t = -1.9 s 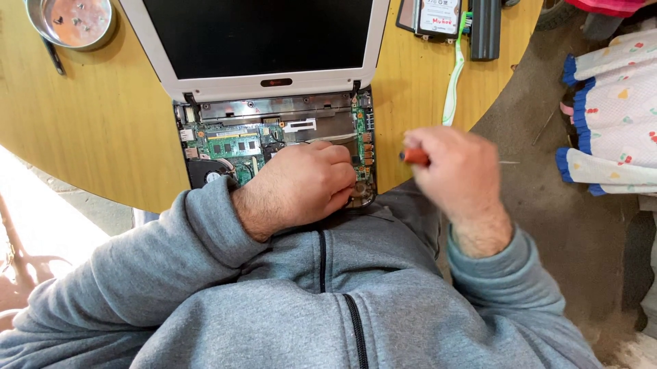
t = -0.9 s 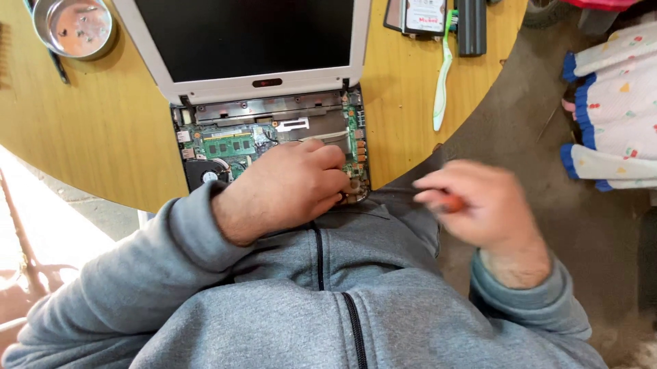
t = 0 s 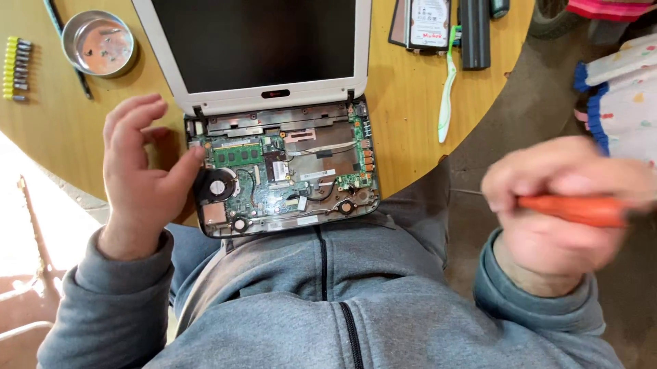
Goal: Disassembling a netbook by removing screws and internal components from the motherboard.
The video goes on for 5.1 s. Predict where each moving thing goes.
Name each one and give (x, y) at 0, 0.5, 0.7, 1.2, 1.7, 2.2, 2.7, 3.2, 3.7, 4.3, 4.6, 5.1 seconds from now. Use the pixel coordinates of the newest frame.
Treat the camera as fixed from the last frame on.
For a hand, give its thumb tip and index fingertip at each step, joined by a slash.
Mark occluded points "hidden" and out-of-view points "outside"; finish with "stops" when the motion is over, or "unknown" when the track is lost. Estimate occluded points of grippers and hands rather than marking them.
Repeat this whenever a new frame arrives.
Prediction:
orange-handled screwdriver: (534, 203) (469, 94) (443, 90) (425, 86) (407, 82) (404, 79) (420, 68) (401, 68) (402, 69) (407, 75) (397, 74) (392, 78)
left hand: (202, 147)/(170, 114) (226, 159)/(185, 105) (229, 160)/(185, 106) (228, 161)/(186, 108) (226, 161)/(179, 108) (226, 163)/(168, 101) (223, 158)/(168, 95) (216, 150)/(156, 93) (336, 210)/(344, 169) (394, 98)/(393, 95) (382, 99)/(389, 101) (381, 103)/(385, 99)
right hand: (560, 221)/(550, 176) (512, 114)/(542, 49) (456, 94)/(479, 41) (436, 87)/(457, 27) (441, 80)/(454, 42) (495, 59)/(472, 60) (492, 13)/(474, 20) (412, 71)/(451, 44) (415, 63)/(435, 57) (395, 82)/(409, 33) (425, 56)/(418, 36) (421, 58)/(410, 43)

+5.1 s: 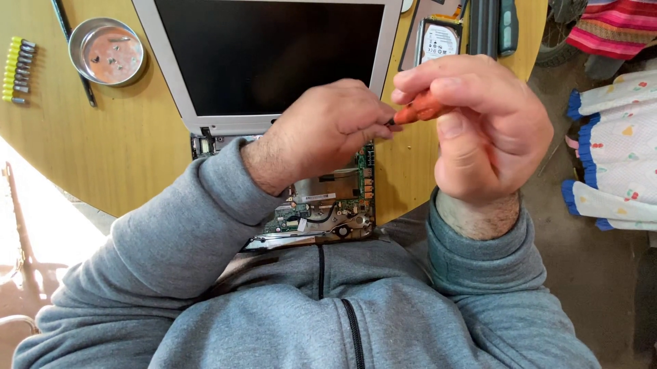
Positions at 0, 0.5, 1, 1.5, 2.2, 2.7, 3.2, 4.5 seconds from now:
orange-handled screwdriver: (411, 113) (412, 121) (412, 117) (419, 127) (511, 132) (521, 132) (518, 133) (497, 175)
tiny screw: hidden hidden hidden hidden (400, 133) (409, 133) (408, 136) (387, 142)
left hand: (394, 131)/(398, 127) (390, 133)/(397, 132) (392, 135)/(392, 132) (375, 150)/(390, 120) (377, 158)/(383, 150) (389, 182)/(400, 138) (389, 184)/(404, 140) (357, 155)/(346, 151)
right hand: (445, 104)/(435, 88) (450, 118)/(441, 99) (427, 123)/(436, 57) (409, 131)/(438, 83) (528, 135)/(584, 98) (552, 133)/(601, 98) (543, 134)/(593, 100) (531, 208)/(564, 198)

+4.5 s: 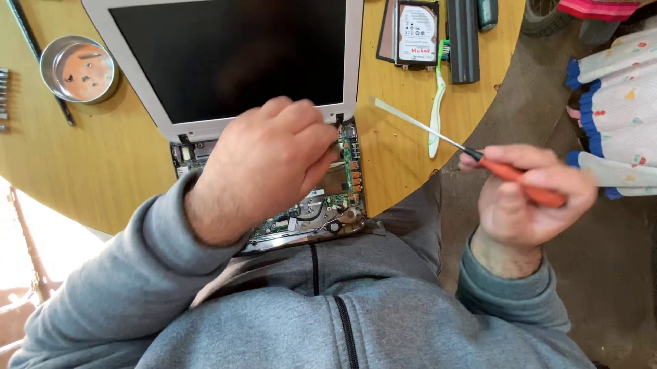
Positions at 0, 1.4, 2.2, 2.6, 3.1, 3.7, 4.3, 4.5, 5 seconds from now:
orange-handled screwdriver: (477, 157) (256, 255) (102, 163) (118, 175) stops
left hand: (333, 150)/(321, 147) (203, 236)/(215, 227) (113, 199)/(108, 198) (125, 198)/(110, 196) (306, 251)/(310, 223) (328, 226)/(320, 205) (327, 206)/(318, 202) (332, 210)/(317, 199) (333, 216)/(313, 202)
right hand: (514, 188)/(547, 174) (337, 266)/(328, 240) (336, 219)/(337, 206) (351, 206)/(335, 183) (348, 209)/(330, 199) (348, 212)/(343, 197) (350, 210)/(347, 186) (348, 210)/(344, 183) (338, 213)/(337, 195)

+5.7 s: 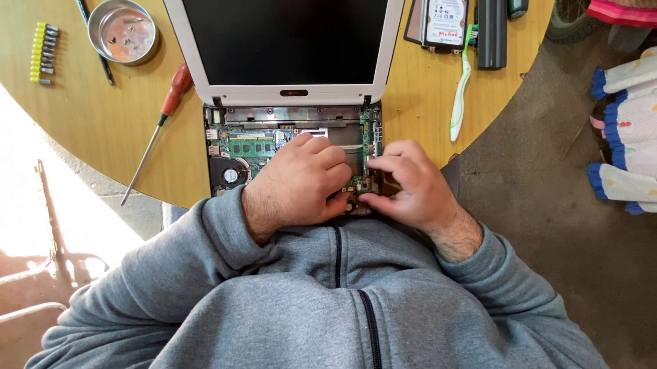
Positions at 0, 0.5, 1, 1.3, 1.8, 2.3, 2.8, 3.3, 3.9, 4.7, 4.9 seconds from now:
small green circuit board with USB ports: (368, 154) (369, 153) (370, 153) (372, 156) (385, 157) (378, 152) (396, 165) (394, 175) (392, 157) (389, 165) (389, 167)
left hand: (351, 193)/(333, 180) (344, 192)/(330, 178) (349, 201)/(338, 182) (352, 198)/(348, 181) (353, 197)/(357, 178) (362, 208)/(345, 175) (358, 192)/(342, 178) (342, 187)/(353, 173) (279, 182)/(316, 151) (297, 194)/(294, 195) (299, 196)/(297, 195)
right hand: (358, 194)/(363, 161) (361, 192)/(374, 138) (366, 196)/(372, 147) (366, 193)/(377, 145) (375, 182)/(390, 177) (376, 171)/(385, 175) (390, 177)/(393, 177) (383, 180)/(384, 177) (392, 172)/(396, 169) (391, 179)/(397, 177) (390, 181)/(397, 180)

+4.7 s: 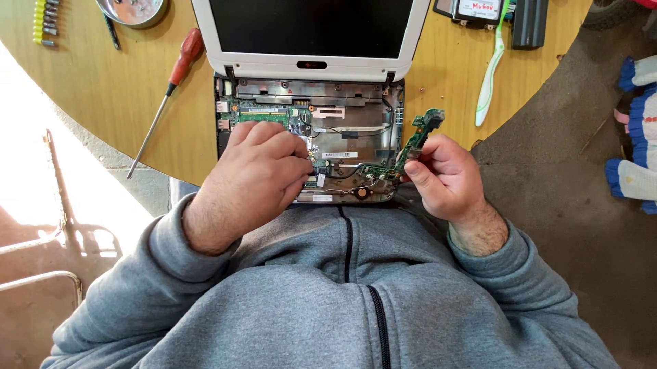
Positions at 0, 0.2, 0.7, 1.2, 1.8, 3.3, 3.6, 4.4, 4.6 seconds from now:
small green circuit board with USB ports: (413, 147) (413, 149) (408, 152) (408, 148) (404, 137) (400, 130) (398, 131) (376, 141) (374, 144)
left hand: (311, 174)/(307, 175) (313, 176)/(310, 175) (314, 170)/(306, 172) (313, 168)/(306, 167) (311, 171)/(317, 166) (365, 172)/(366, 172) (367, 170)/(361, 171) (364, 179)/(356, 178) (361, 176)/(356, 171)
right hand: (409, 163)/(416, 162) (409, 165)/(415, 165) (404, 171)/(408, 168) (402, 168)/(410, 165) (400, 157)/(401, 153) (396, 151)/(400, 152) (396, 153)/(396, 152) (378, 177)/(379, 149) (378, 182)/(376, 152)

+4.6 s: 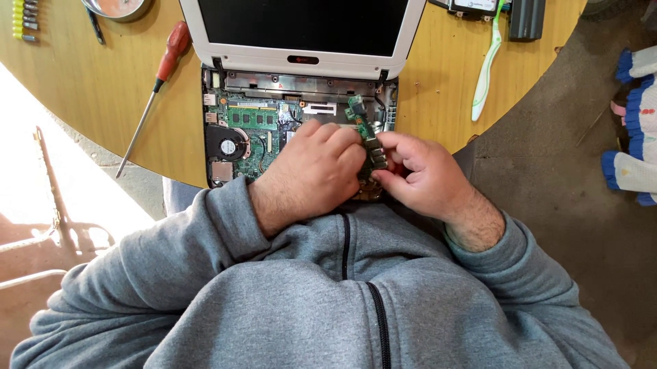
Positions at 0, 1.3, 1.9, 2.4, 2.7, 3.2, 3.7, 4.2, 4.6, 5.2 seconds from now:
small green circuit board with USB ports: (370, 139) (340, 133) (348, 133) (335, 126) (336, 132) (333, 152) (326, 152) (327, 154) stops
left hand: (356, 173)/(351, 167) (349, 161)/(345, 152) (362, 155)/(362, 152) (356, 137)/(361, 130) (358, 143)/(369, 119) (358, 155)/(376, 136) (361, 149)/(366, 138) (359, 149)/(363, 138) (359, 151)/(362, 146) (358, 148)/(362, 144)
right hand: (374, 178)/(371, 147) (364, 170)/(369, 118) (370, 169)/(372, 136) (368, 169)/(385, 142) (363, 165)/(367, 157) (366, 164)/(372, 162) (364, 160)/(370, 156) stops

